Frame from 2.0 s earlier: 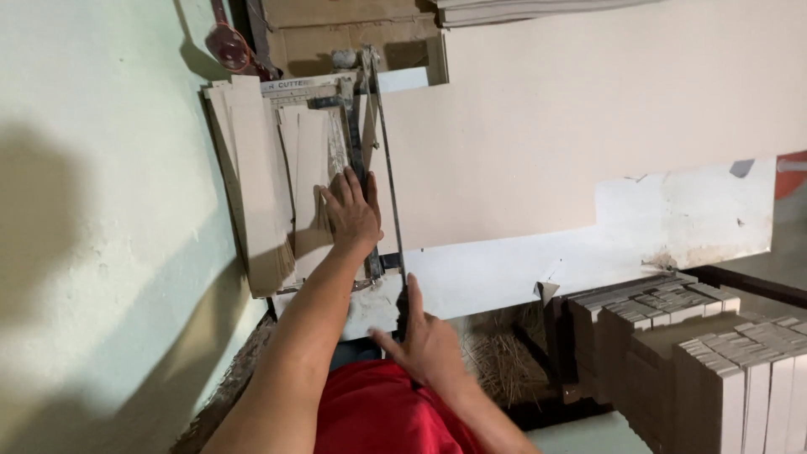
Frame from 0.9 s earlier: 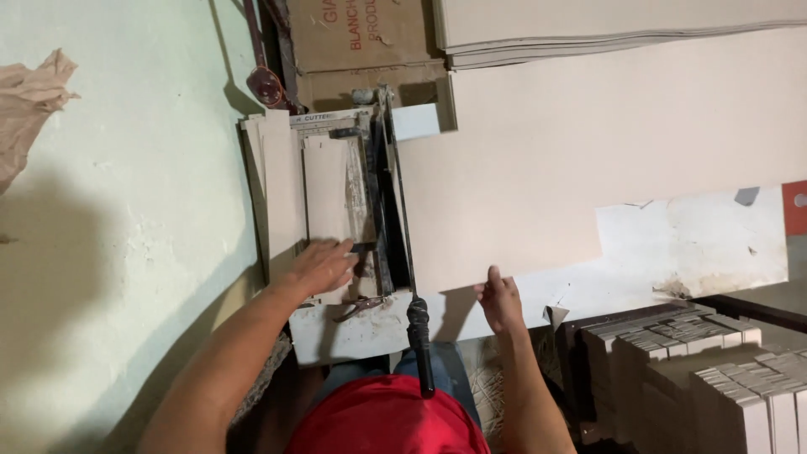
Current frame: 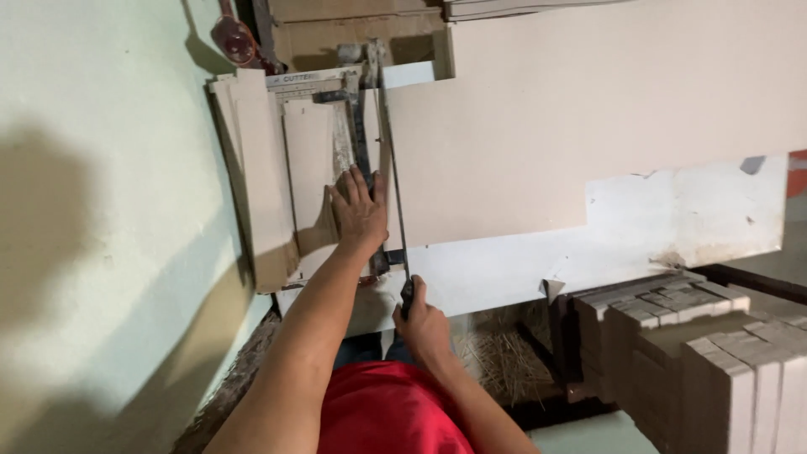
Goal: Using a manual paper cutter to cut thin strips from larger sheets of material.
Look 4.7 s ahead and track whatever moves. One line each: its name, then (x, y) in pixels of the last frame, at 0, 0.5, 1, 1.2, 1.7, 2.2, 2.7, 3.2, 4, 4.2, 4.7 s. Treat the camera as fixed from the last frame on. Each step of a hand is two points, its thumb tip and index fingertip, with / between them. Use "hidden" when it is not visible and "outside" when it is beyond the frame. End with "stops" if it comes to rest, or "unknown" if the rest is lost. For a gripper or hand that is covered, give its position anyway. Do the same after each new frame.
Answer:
paper cutter blade arm with black handle: (402, 233) (407, 255) (407, 255) (407, 255) (405, 244) (400, 220) (406, 252) (406, 252) (402, 216) (404, 225) (408, 253)
beige cardboard sheet: (479, 159) (479, 159) (478, 182) (471, 167) (474, 160) (474, 160) (474, 160) (470, 183) (470, 161) (470, 161) (473, 168)
thin cardboard strip: hidden (379, 177) (311, 191) (306, 182) (306, 182) hidden hidden hidden hidden hidden hidden
thin cardboard strip: hidden hidden hidden hidden hidden (384, 171) (369, 188) (315, 185) (310, 178) hidden hidden
thin cardboard strip: hidden hidden hidden hidden hidden hidden hidden hidden (384, 168) (384, 168) (336, 194)
left hand: (383, 234)/(375, 174) (398, 241)/(399, 231) (353, 241)/(349, 233) (385, 232)/(377, 191) (385, 239)/(376, 176) (385, 237)/(376, 178) (392, 264)/(384, 262) (359, 241)/(366, 218) (391, 239)/(380, 178) (392, 233)/(387, 180) (379, 267)/(370, 268)
right hand: (396, 308)/(414, 278) (433, 276)/(442, 266) (482, 250)/(483, 259) (465, 239)/(463, 246) (388, 323)/(418, 274) (408, 303)/(417, 268) (467, 264)/(468, 259) (473, 252)/(470, 263) (411, 309)/(419, 270) (405, 320)/(426, 276) (476, 242)/(485, 249)

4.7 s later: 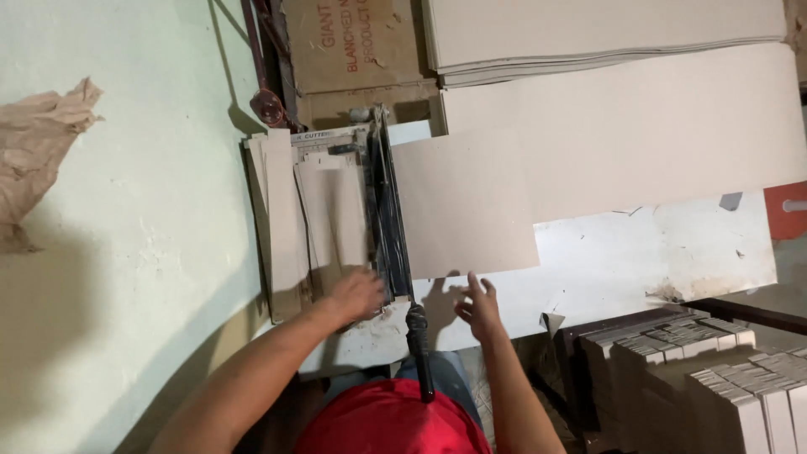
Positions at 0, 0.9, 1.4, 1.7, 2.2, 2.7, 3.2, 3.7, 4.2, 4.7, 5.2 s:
paper cutter blade arm with black handle: (410, 284) (410, 284) (406, 254) (410, 278) (410, 278) (410, 278) (404, 251) (408, 269) (410, 279) (410, 279) (407, 272)
beige cardboard sheet: (464, 204) (451, 197) (451, 197) (451, 197) (449, 221) (433, 203) (443, 202) (443, 202) (446, 202) (427, 204) (428, 198)
thin cardboard strip: (345, 230) (325, 220) hidden hidden hidden hidden hidden hidden hidden hidden hidden
thin cardboard strip: hidden hidden (390, 205) (385, 217) (331, 220) (324, 216) hidden hidden hidden hidden hidden
thin cardboard strip: hidden hidden hidden hidden hidden hidden (385, 207) (391, 208) (326, 221) (321, 219) hidden
left hand: (383, 296)/(375, 297) (393, 267)/(375, 219) (393, 264)/(388, 215) (397, 289)/(398, 287) (362, 280)/(370, 253) (390, 267)/(378, 220) (390, 268)/(383, 214) (398, 266)/(402, 234) (358, 290)/(352, 282) (397, 263)/(387, 219) (390, 273)/(381, 214)
right hand: (471, 270)/(481, 280) (421, 298)/(435, 283) (406, 336)/(425, 300) (441, 294)/(439, 294) (469, 278)/(469, 285) (436, 278)/(434, 288) (408, 336)/(421, 299) (400, 339)/(425, 294) (468, 265)/(465, 272) (444, 265)/(441, 275) (389, 339)/(421, 296)

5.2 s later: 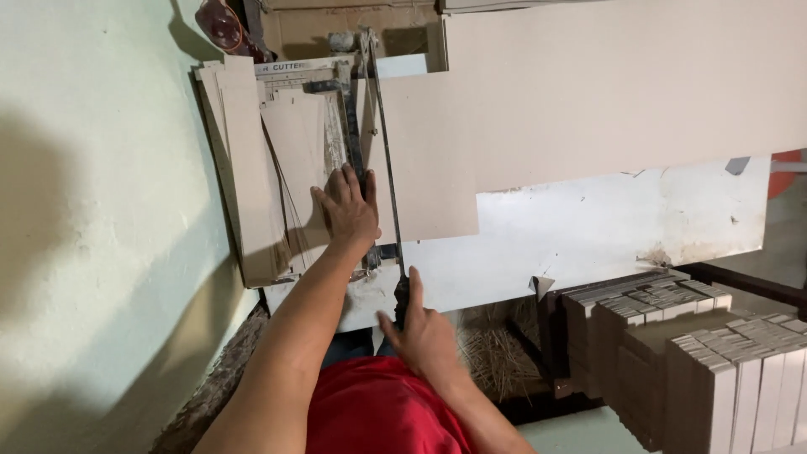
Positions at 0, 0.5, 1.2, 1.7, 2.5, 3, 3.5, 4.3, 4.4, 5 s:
paper cutter blade arm with black handle: (398, 240) (402, 245) (402, 247) (402, 247) (395, 210) (400, 243) (400, 243) (400, 243) (400, 243) (393, 213)
beige cardboard sheet: (420, 156) (420, 156) (413, 167) (413, 166) (413, 166) (417, 158) (415, 162) (399, 172) (399, 169) (412, 173)
thin cardboard strip: hidden (380, 163) (286, 170) (293, 177) hidden hidden hidden hidden hidden hidden
thin cardboard strip: hidden hidden hidden hidden (377, 163) (348, 179) (309, 176) (305, 174) (305, 174) hidden
left hand: (378, 236)/(369, 169) (353, 196)/(355, 184) (351, 230)/(350, 211) (380, 231)/(365, 186) (377, 232)/(372, 171) (384, 265)/(373, 267) (341, 257)/(338, 248) (380, 221)/(374, 173) (383, 225)/(371, 176) (378, 230)/(371, 169)
right hand: (379, 316)/(414, 267) (404, 306)/(425, 273) (434, 241)/(431, 248) (407, 271)/(423, 253) (401, 303)/(412, 264) (446, 225)/(465, 209) (447, 214)/(445, 206) (432, 217)/(432, 208) (432, 218)/(432, 209) (396, 297)/(409, 266)

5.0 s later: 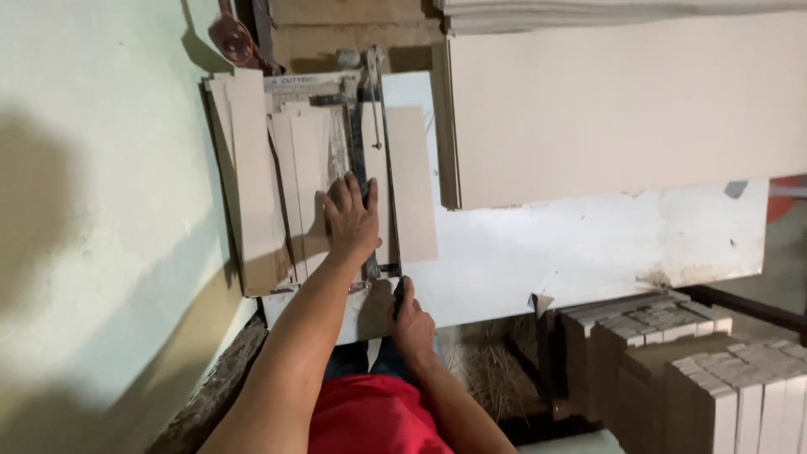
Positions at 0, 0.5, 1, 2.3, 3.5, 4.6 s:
paper cutter blade arm with black handle: (395, 221) (396, 224) (401, 245) stops
beige cardboard sheet: (411, 184) (411, 184) (420, 173) (393, 175) (405, 171) (382, 181)
thin cardboard strip: (377, 179) (377, 179) (361, 207) (307, 174) hidden hidden
thin cardboard strip: hidden hidden hidden hidden (319, 194) (309, 180)
left hand: (379, 237)/(374, 176) (380, 237)/(378, 181) (367, 281)/(362, 284) (377, 240)/(371, 184) (333, 272)/(335, 272) (380, 231)/(375, 172)
right hand: (395, 304)/(409, 273) (392, 312)/(411, 275) (405, 245)/(453, 214) (388, 293)/(422, 250) (408, 231)/(427, 220) (390, 212)/(386, 206)

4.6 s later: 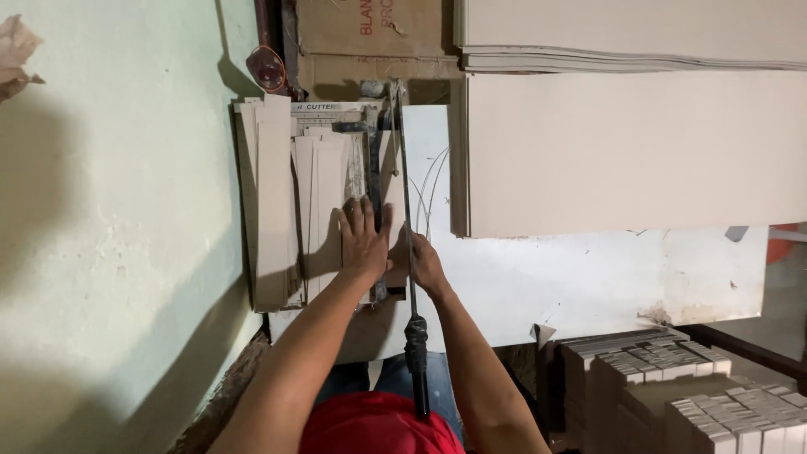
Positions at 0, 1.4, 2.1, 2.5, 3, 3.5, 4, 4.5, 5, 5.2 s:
long beige cardboard sheet: (643, 153) (643, 153) (643, 153) (643, 153) (643, 153) (643, 153) (646, 148) (665, 171) (604, 198) (600, 192)
thin cardboard strip: hidden hidden (399, 219) (297, 275) (334, 222) (340, 211) hidden hidden hidden hidden
left hand: (390, 261)/(391, 204) (390, 264)/(386, 203) (384, 228)/(399, 233) (375, 323)/(373, 317) (313, 219)/(311, 221) (390, 193)/(383, 186) (499, 214)/(473, 199) (495, 227)/(487, 223) (370, 267)/(367, 239) (393, 256)/(389, 210)
right hand: (401, 243)/(397, 236) (399, 355)/(423, 311) (410, 368)/(433, 318) (463, 353)/(471, 324) (508, 297)/(510, 290) (530, 237)/(534, 242) (550, 221)/(544, 233) (568, 240)/(560, 259) (467, 270)/(463, 280) (464, 261)/(459, 271)

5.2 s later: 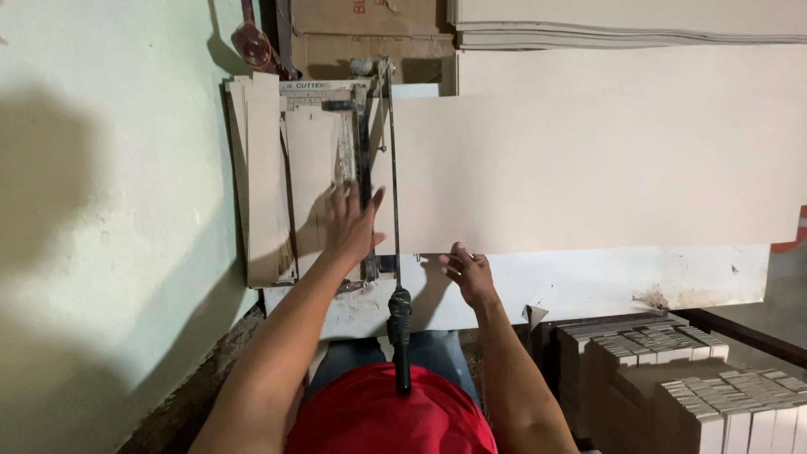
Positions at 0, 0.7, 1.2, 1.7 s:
paper cutter blade arm with black handle: (397, 255) (395, 222) (400, 260) (400, 260)
thin cardboard strip: hidden (383, 171) (363, 195) (316, 189)
left hand: (383, 234)/(379, 188) (378, 234)/(376, 176) (380, 255)/(381, 263) (370, 245)/(374, 201)
right hand: (456, 241)/(451, 251) (390, 305)/(407, 278) (476, 249)/(489, 257) (465, 258)/(463, 265)

